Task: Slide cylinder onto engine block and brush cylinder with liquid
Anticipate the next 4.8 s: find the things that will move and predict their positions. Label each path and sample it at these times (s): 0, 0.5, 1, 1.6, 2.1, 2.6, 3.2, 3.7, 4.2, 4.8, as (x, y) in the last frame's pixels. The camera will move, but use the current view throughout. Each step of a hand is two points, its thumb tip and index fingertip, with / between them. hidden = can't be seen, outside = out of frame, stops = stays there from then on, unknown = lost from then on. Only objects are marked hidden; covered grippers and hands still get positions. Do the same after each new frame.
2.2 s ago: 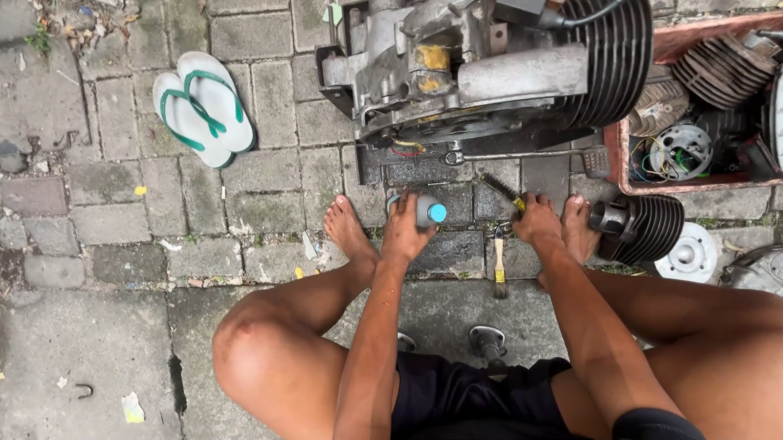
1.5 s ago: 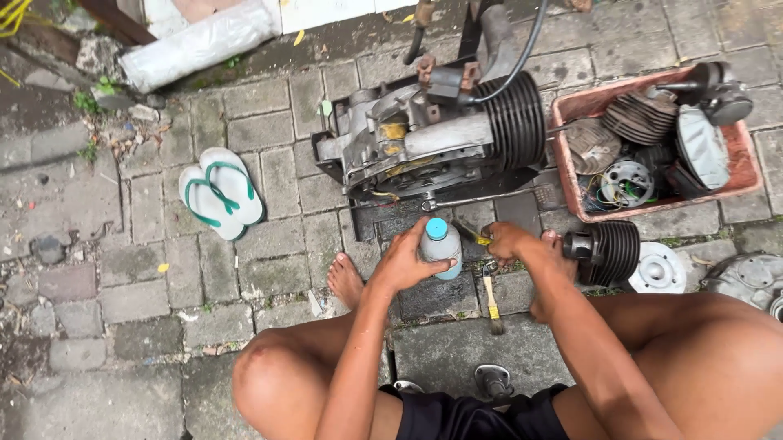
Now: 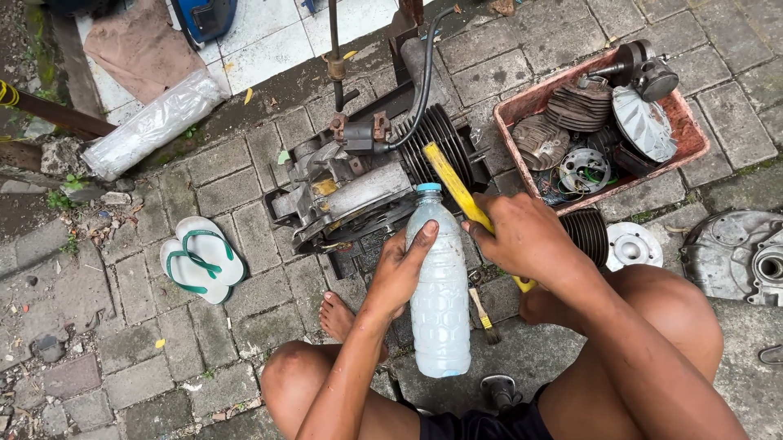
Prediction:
plastic bottle with blue cap: (438, 285) (425, 283) (408, 287) (401, 290) (415, 277) (417, 272) (408, 281) (419, 299) (414, 312) (417, 311)
long yellow wire brush: (477, 216) (466, 209) (438, 186) (460, 238) (458, 212) (439, 189) (459, 224) (456, 239) (453, 222) (436, 186)
left hand: (428, 219)/(435, 242) (432, 211)/(441, 233) (421, 226)/(431, 233) (417, 228)/(425, 247) (419, 212)/(420, 245) (419, 210)/(425, 235) (432, 287)/(397, 254) (429, 317)/(418, 280) (417, 330)/(410, 300) (418, 330)/(409, 308)
right hand: (475, 226)/(474, 203) (461, 233)/(463, 214) (433, 214)/(446, 204) (453, 245)/(465, 221) (459, 246)/(464, 221) (440, 215)/(444, 214) (445, 244)/(460, 247) (448, 260)/(462, 262) (448, 239)/(468, 243) (432, 212)/(454, 214)

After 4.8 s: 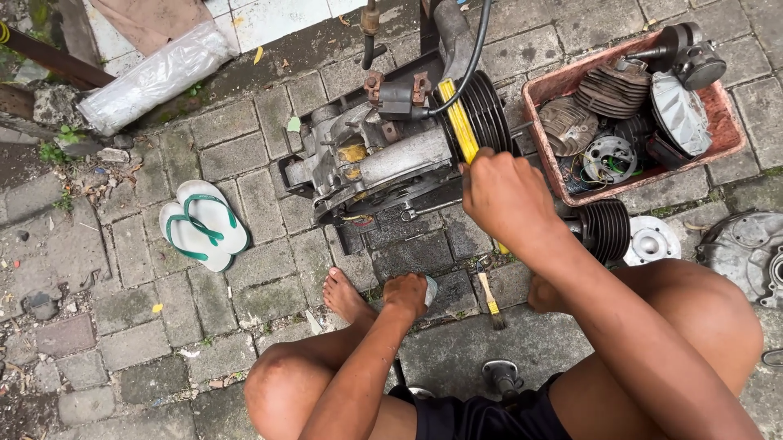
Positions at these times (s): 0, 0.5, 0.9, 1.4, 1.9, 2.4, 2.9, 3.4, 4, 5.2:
long yellow wire brush: (472, 159) (478, 159) (483, 180) (476, 182) (488, 144) (487, 159) (493, 168) (501, 187) (498, 174) (486, 189)
left hand: (426, 309)/(417, 287) (437, 291)/(431, 269) (398, 174)/(392, 148) (412, 160)/(406, 142) (417, 169)/(407, 151) (412, 172)/(404, 155) stops
right hand: (466, 186)/(487, 190) (471, 173)/(489, 182) (477, 191)/(491, 213) (473, 179)/(483, 205) (484, 142)/(487, 168) (484, 152)/(489, 180) (486, 164)/(491, 196) (492, 175)/(498, 205) (493, 168)/(494, 194) (482, 182)/(482, 208)

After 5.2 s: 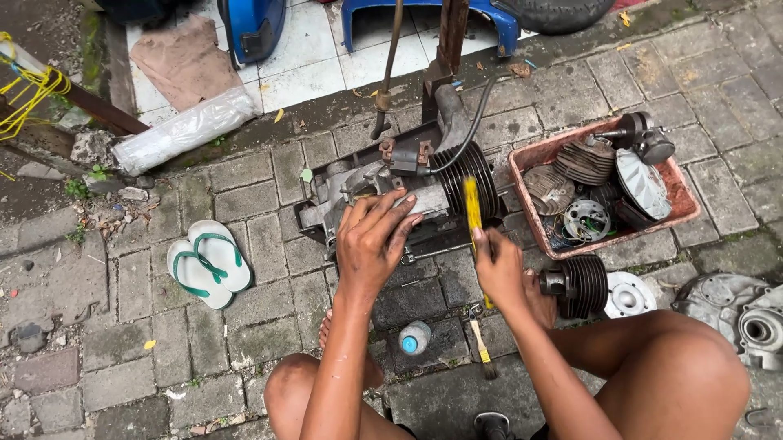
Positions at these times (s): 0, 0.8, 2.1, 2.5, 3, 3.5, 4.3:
long yellow wire brush: (477, 238) (486, 209) (479, 253) (455, 197) (443, 192) (474, 201) (486, 216)
right hand: (474, 232)/(473, 255) (461, 201)/(465, 228) (470, 251)/(470, 273) (448, 205)/(452, 231) (458, 191)/(462, 222) (456, 206)/(459, 237) (464, 225)/(467, 255)

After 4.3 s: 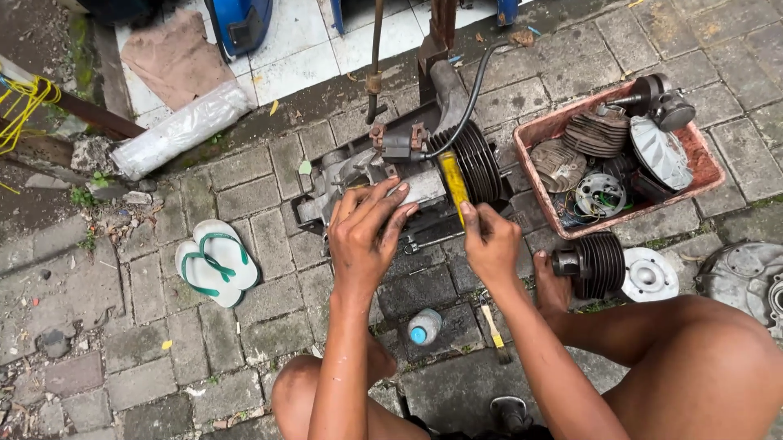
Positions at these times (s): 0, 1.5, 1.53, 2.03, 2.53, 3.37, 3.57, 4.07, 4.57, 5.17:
long yellow wire brush: (465, 214) (494, 281) (494, 279) (478, 262) (471, 269) stops
left hand: (414, 205)/(407, 192) (401, 209)/(387, 184) (401, 208)/(387, 183) (401, 209)/(387, 184) (402, 210)/(387, 188) (411, 212)/(383, 183) (411, 211)/(382, 182) (410, 209)/(382, 190) (409, 209)/(382, 192) (397, 186)/(372, 166)
right hand: (465, 209)/(471, 240) (490, 285)/(492, 299) (489, 284)/(493, 297) (480, 265)/(480, 267) (524, 223)/(521, 224) (466, 23)/outside (425, 115)/(439, 88) (448, 122)/(465, 133) (455, 130)/(462, 137) (464, 127)/(473, 136)

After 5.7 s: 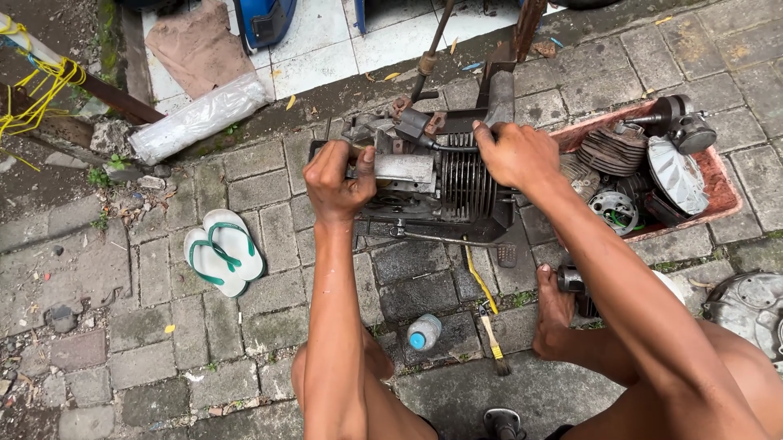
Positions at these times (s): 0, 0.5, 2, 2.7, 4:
engine with finned cylinder on metal stand: (416, 169) (388, 187) (390, 181) (381, 141) (386, 133)
left hand: (370, 151)/(359, 166) (313, 161)/(315, 174) (339, 161)/(322, 152) (329, 82)/(327, 77) (363, 97)/(316, 87)
right hand: (480, 133)/(488, 144) (440, 162)/(466, 176) outside outside outside

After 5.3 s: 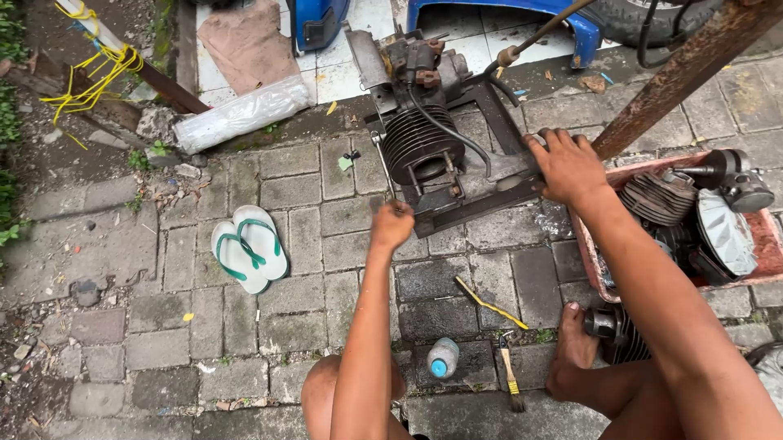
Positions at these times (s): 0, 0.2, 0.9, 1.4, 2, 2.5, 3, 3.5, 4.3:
engine with finned cylinder on metal stand: (416, 112) (416, 113) (411, 114) (387, 116) (402, 127) (409, 142) (400, 148) (403, 137) (406, 144)
left hand: (412, 211)/(413, 218) (448, 233)/(433, 208) (431, 219)/(430, 212) (405, 220)/(383, 208) (417, 233)/(401, 228) (425, 255)/(407, 252) (386, 187)/(357, 160) (378, 157)/(373, 141) (382, 160)/(375, 148)
right hand: (535, 194)/(530, 143) (523, 197)/(511, 156) (503, 210)/(512, 170) (478, 227)/(493, 191) (498, 231)/(506, 192) (506, 243)/(510, 200) (453, 208)/(456, 142) (440, 201)/(447, 131) (435, 198)/(445, 134)

